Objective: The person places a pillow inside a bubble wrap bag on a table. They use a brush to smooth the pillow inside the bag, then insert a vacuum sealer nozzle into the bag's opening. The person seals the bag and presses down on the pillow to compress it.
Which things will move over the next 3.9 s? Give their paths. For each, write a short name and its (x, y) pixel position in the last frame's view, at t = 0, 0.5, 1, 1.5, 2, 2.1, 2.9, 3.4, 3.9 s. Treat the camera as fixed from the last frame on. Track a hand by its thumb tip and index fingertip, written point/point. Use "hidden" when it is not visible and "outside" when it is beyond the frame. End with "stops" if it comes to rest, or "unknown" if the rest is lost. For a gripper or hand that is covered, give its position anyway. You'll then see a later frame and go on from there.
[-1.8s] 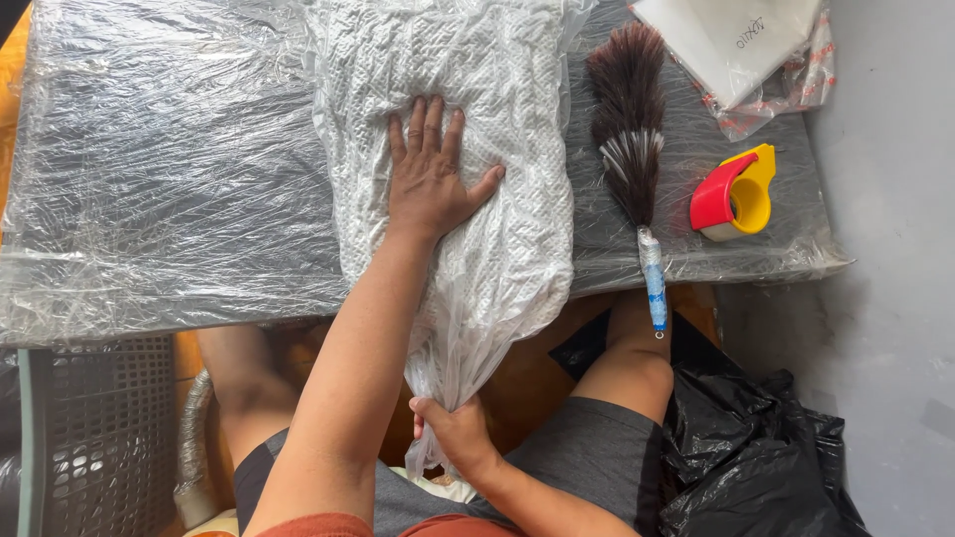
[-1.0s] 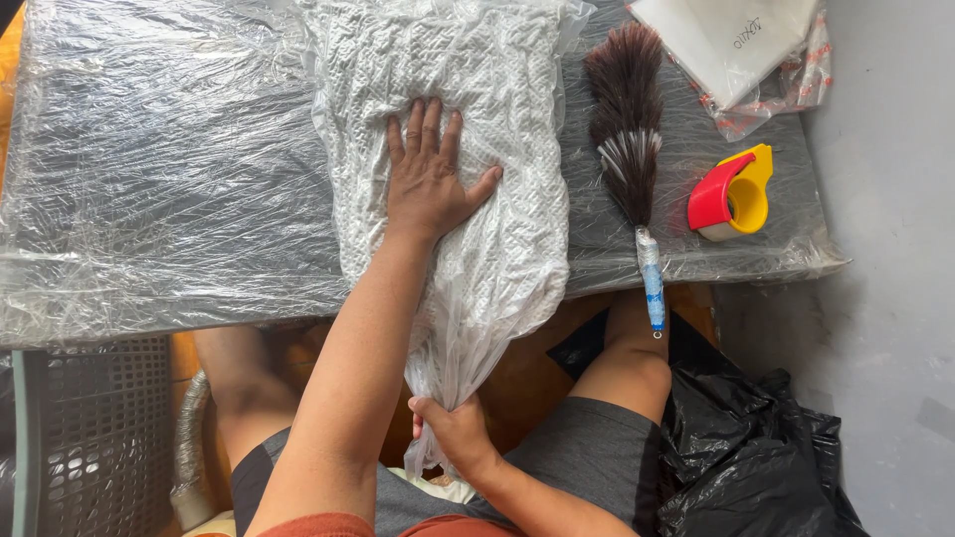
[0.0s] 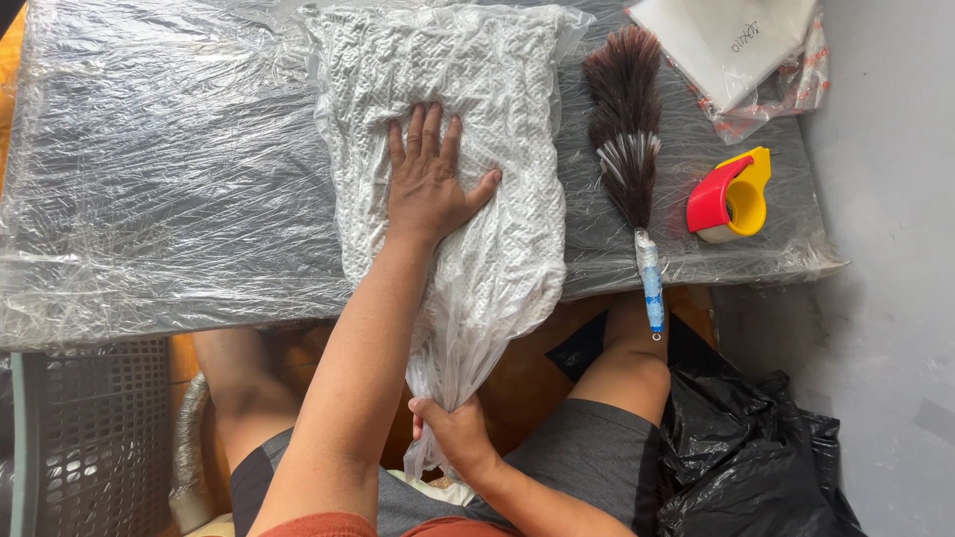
left hand: (498, 170)/(458, 113) (497, 171)/(456, 113) (497, 171)/(456, 114) (498, 170)/(456, 116) (498, 172)/(456, 114) (498, 172)/(456, 116) (497, 174)/(456, 120) (586, 252)/(554, 172) (575, 270)/(563, 213)
right hand: (414, 401)/(420, 416) (414, 402)/(421, 421) (414, 402)/(419, 419) (415, 402)/(419, 422) (416, 403)/(421, 417) (416, 403)/(421, 414) (417, 404)/(421, 419) (414, 400)/(418, 421) (418, 402)/(424, 382)

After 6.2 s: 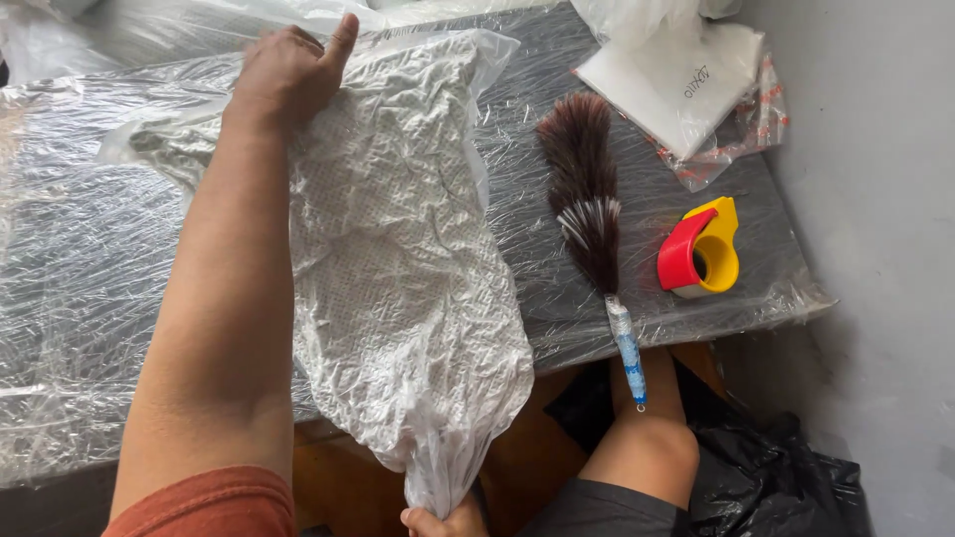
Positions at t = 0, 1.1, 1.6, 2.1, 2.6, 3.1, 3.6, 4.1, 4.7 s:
white pillow in a clear plastic bag: (395, 231) (415, 286) (403, 297) (409, 340) (405, 323) (403, 303) (404, 301) (400, 299) (410, 296)
left hand: (360, 15)/(316, 100) (458, 272)/(388, 206) (471, 218)/(382, 238) (508, 365)/(455, 246) (471, 320)/(438, 225) (464, 281)/(426, 193) (465, 272)/(426, 188) (474, 275)/(425, 189) (521, 221)/(455, 170)
right hand: (408, 512)/(422, 474) (403, 508)/(412, 515) (403, 512)/(414, 524) (409, 513)/(415, 511) (410, 518)/outside (427, 523)/outside (425, 520)/(437, 536) (421, 510)/(432, 528) (421, 512)/(433, 535)

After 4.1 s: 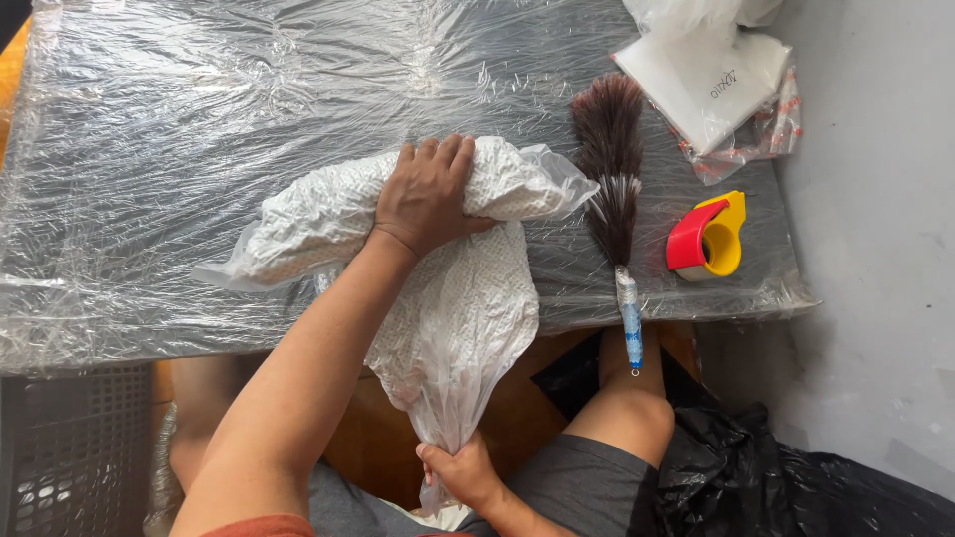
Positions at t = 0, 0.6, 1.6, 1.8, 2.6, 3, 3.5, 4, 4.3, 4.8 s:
left hand: (500, 229)/(467, 139) (561, 176)/(497, 126) (440, 128)/(393, 120) (396, 152)/(361, 154) (423, 265)/(357, 177) (419, 265)/(354, 185) (471, 156)/(426, 129) (479, 262)/(453, 149) (469, 249)/(419, 143) (464, 231)/(412, 154)
right hand: (421, 445)/(430, 462) (422, 446)/(432, 467) (422, 442)/(430, 457) (422, 441)/(430, 457) (424, 446)/(432, 461) (422, 443)/(427, 457) (422, 446)/(430, 465) (404, 456)/(412, 472) (404, 420)/(412, 435) (418, 435)/(431, 450)

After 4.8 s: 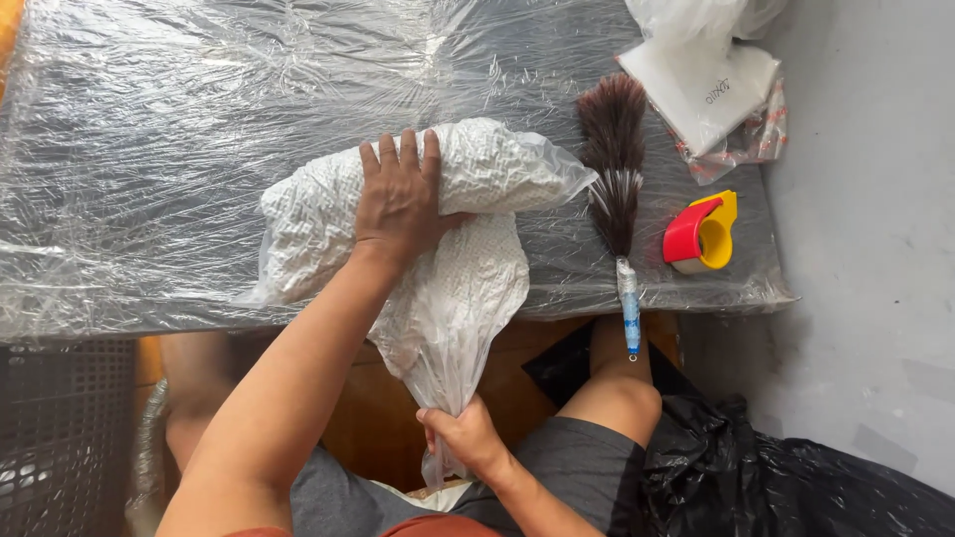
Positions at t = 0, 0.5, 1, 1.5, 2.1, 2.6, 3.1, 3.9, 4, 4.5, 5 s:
white pillow in a clear plastic bag: (421, 224) (421, 205) (421, 208) (420, 213) (422, 216) (423, 218) (425, 221) (419, 233) (416, 235) (410, 250) (415, 262)
left hand: (475, 214)/(429, 135) (468, 195)/(419, 114) (470, 192)/(420, 115) (472, 196)/(426, 125) (478, 201)/(429, 130) (434, 170)/(431, 137) (481, 210)/(431, 138) (489, 241)/(448, 176) (486, 248)/(451, 185) (507, 309)/(466, 239) (510, 330)/(478, 275)

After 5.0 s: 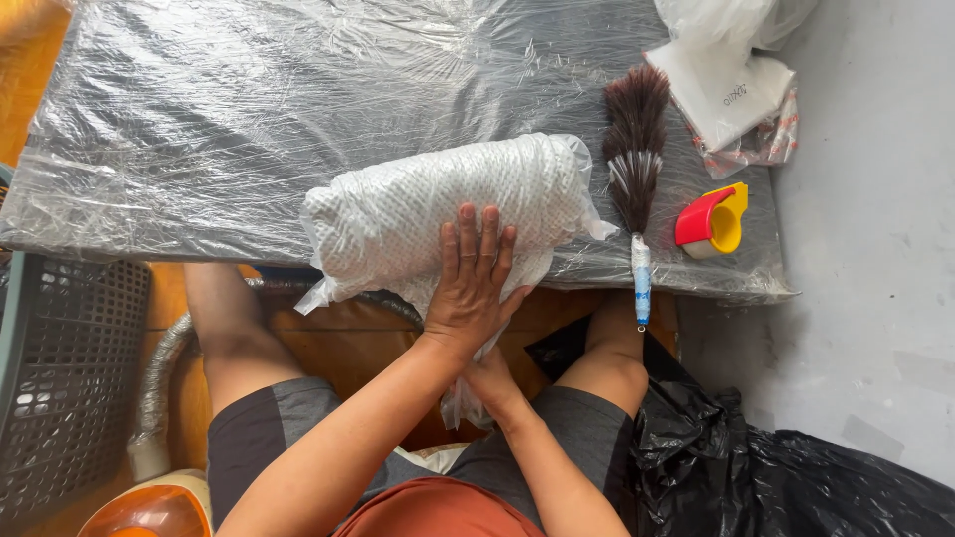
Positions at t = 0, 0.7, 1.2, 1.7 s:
white pillow in a clear plastic bag: (448, 216) (446, 195) (453, 175) (479, 125)
left hand: (533, 287)/(512, 224) (530, 246)/(498, 170) (495, 180)/(467, 95) unknown
right hand: (445, 356)/(446, 367) (444, 356)/(447, 369) (439, 357)/(450, 368) (431, 295)/(441, 314)

